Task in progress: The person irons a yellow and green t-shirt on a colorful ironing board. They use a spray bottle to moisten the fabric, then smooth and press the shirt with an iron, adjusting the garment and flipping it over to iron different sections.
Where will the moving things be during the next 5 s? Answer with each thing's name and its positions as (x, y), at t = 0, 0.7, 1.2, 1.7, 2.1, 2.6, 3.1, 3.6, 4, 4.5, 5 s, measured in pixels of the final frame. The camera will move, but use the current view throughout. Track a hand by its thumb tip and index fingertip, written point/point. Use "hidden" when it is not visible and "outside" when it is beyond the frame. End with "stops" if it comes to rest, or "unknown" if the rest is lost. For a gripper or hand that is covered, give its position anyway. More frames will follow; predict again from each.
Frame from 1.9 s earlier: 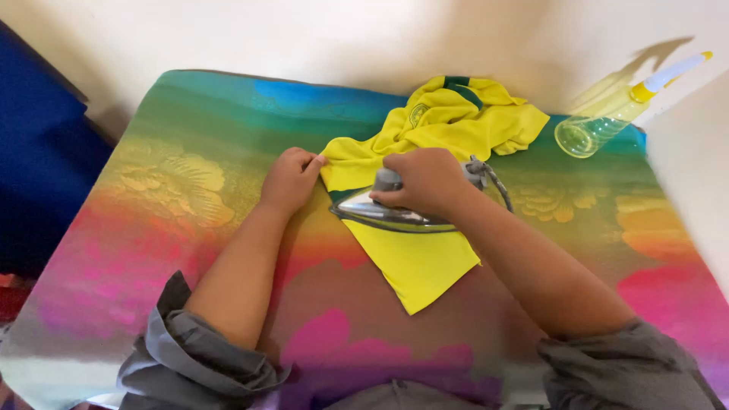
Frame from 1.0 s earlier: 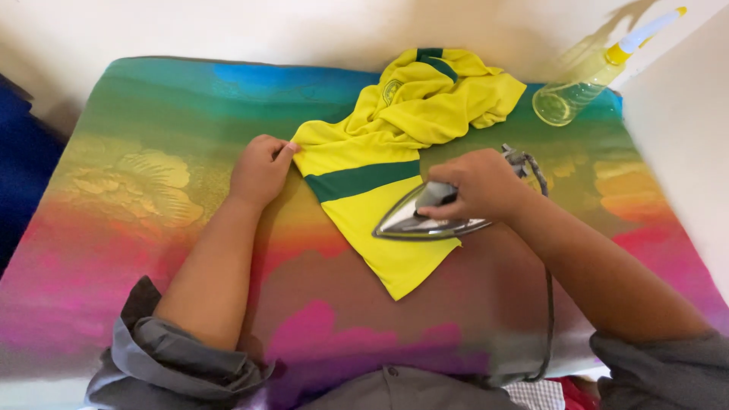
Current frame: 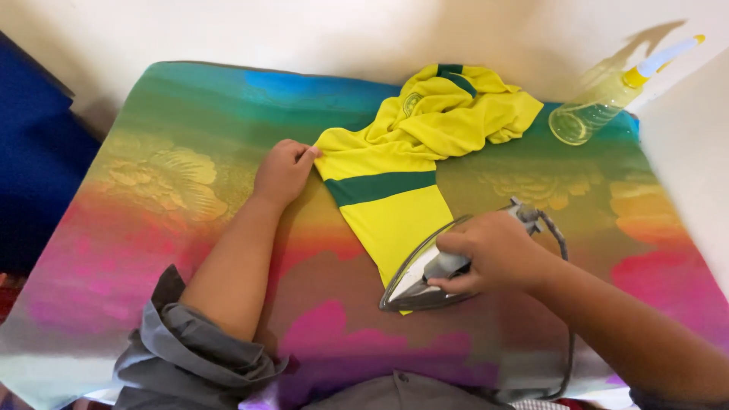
silver and gray clothes iron: (439, 268) (422, 260) (405, 211) (393, 187) (428, 199) (453, 245) (449, 272) (472, 252) (475, 255) (519, 268) (707, 144)
yellow and green t-shirt: (404, 159) (402, 160) (393, 152) (397, 124) (397, 155) (403, 158) (401, 157) (403, 157) (403, 155) (405, 150) (410, 142)
right hand: (438, 288)/(455, 256) (416, 276)/(435, 245) (386, 203)/(407, 184) (362, 163)/(387, 150) (404, 183)/(429, 165) (448, 261)/(461, 230) (446, 295)/(457, 264) (464, 268)/(490, 243) (470, 268)/(489, 240) (518, 284)/(527, 254) outside

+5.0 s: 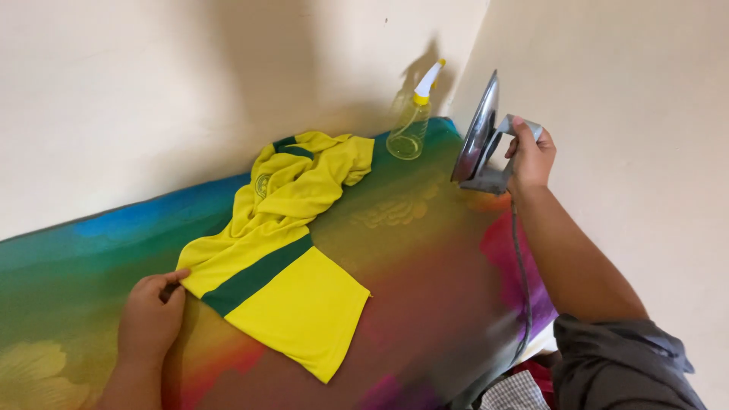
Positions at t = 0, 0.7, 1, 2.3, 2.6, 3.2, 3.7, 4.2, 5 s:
silver and gray clothes iron: (491, 142) (493, 151) (487, 165) (487, 165) (487, 165) (487, 165) (487, 165) (487, 165) (496, 160)
yellow and green t-shirt: (277, 228) (285, 227) (290, 238) (166, 305) (176, 304) (232, 301) (255, 272) (266, 266) (186, 297)
left hand: (178, 290)/(181, 279) (199, 287)/(204, 275) (250, 299)/(261, 286) (18, 316)/(17, 323) (158, 281)/(158, 280) (236, 231)/(205, 226) (270, 195)/(260, 194) (275, 204)/(267, 202) (265, 246)/(252, 221)
right hand: (521, 122)/(516, 124) (534, 138)/(554, 143) (400, 167)/(429, 152) (356, 206)/(357, 209) (313, 344)/(299, 339) (372, 243)/(367, 238) (391, 208)/(389, 197) (387, 211)/(387, 198) (529, 155)/(522, 154)

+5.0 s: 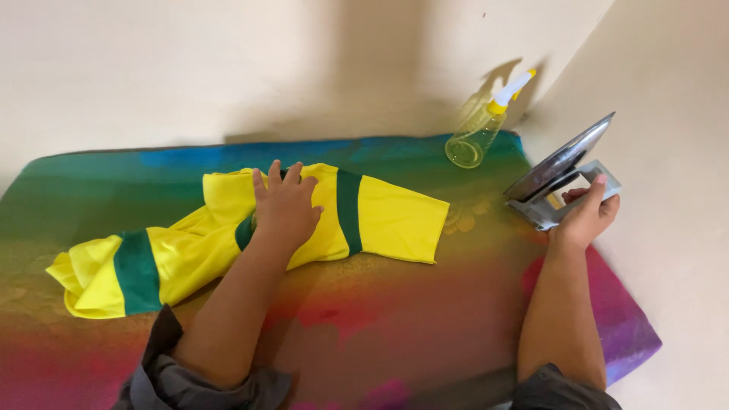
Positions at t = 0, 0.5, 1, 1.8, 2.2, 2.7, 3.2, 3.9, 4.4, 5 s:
silver and gray clothes iron: (562, 180) (428, 209) (401, 192) (423, 203) (437, 237) (444, 250) (417, 227) (401, 202) (402, 197) (442, 232)
yellow and green t-shirt: (239, 233) (237, 237) (234, 240) (229, 239) stops
left hand: (319, 206)/(312, 180) (309, 208)/(309, 190) (309, 207)/(303, 190) stops
right hand: (604, 180)/(595, 178) (430, 200)/(458, 192) (370, 166)/(398, 158) (404, 189)/(426, 169) (419, 242)/(429, 211) (435, 259)/(437, 227) (396, 229)/(412, 201) (377, 189)/(395, 168) (374, 179)/(399, 159) (422, 236)/(436, 208)

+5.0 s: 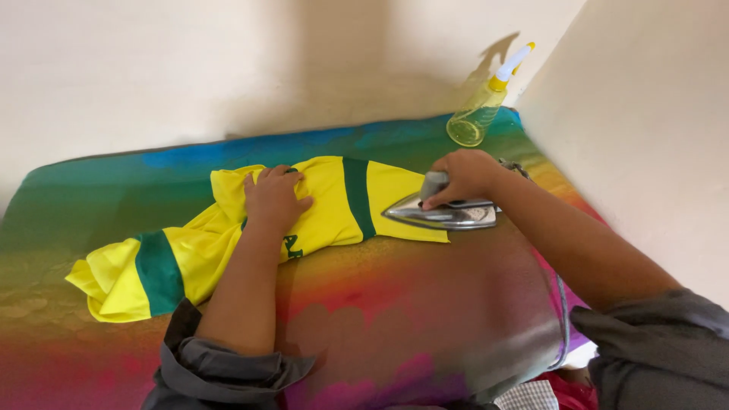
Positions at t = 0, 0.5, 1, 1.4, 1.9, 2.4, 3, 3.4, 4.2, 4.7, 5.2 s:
silver and gray clothes iron: (444, 208) (448, 214) (434, 210) (420, 204) (407, 201) (403, 176) (423, 180) (442, 186) (441, 220) (450, 228) (454, 188)
right hand: (427, 212)/(436, 185) (434, 215)/(446, 191) (416, 215)/(428, 189) (394, 194)/(418, 176) (385, 195)/(406, 173) (376, 162)/(398, 143) (403, 168)/(426, 149) (424, 181)/(441, 158) (429, 224)/(440, 198) (441, 240)/(440, 211) (434, 173)/(455, 157)

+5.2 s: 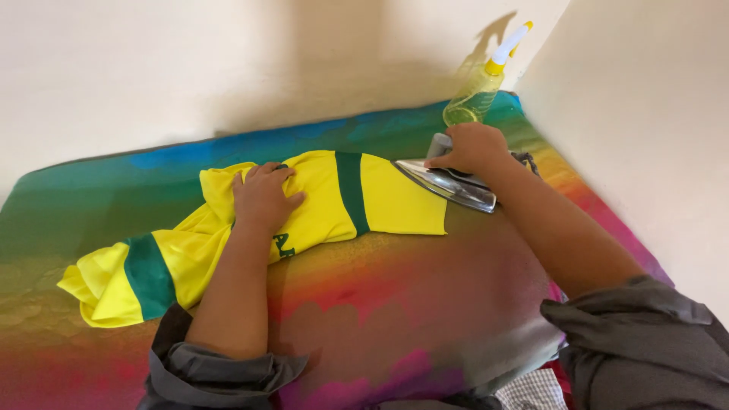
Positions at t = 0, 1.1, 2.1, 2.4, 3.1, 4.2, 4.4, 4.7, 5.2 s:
silver and gray clothes iron: (451, 179) (413, 162) (395, 188) (414, 218) (439, 214) (414, 185) (402, 180) (395, 169) (396, 168)
left hand: (303, 191)/(293, 172) (305, 191)/(282, 162) stops
right hand: (430, 164)/(451, 147) (387, 148)/(411, 130) (372, 186)/(386, 159) (399, 224)/(407, 193) (422, 213)/(436, 187) (396, 187)/(406, 158) (379, 175)/(397, 151) (367, 156)/(387, 136) (367, 152)/(388, 134)

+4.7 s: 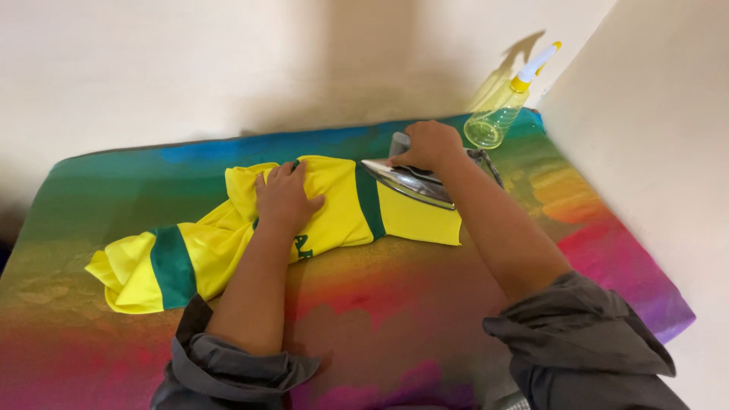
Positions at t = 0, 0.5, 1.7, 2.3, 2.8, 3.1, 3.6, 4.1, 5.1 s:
silver and gray clothes iron: (416, 178) (417, 177) (480, 215) (550, 161) (579, 145) (578, 147) (573, 164) stops
yellow and green t-shirt: (245, 227) (245, 226) (244, 227) (245, 227) (246, 223) (249, 224) (258, 219) (276, 228) (390, 181)
left hand: (324, 194)/(302, 164) (324, 194)/(302, 164) (324, 194)/(302, 164) (325, 194)/(304, 165) (326, 192)/(304, 165) (327, 193)/(308, 167) (339, 183)/(341, 145) (317, 270)/(303, 195) (373, 177)/(368, 186)
right hand: (390, 163)/(411, 145) (391, 159)/(412, 142) (460, 209)/(477, 188) (548, 135)/(565, 133) (601, 133)/(607, 144) (596, 132)/(614, 145) (429, 187)/(454, 144) (391, 194)/(382, 188) (408, 160)/(420, 119)

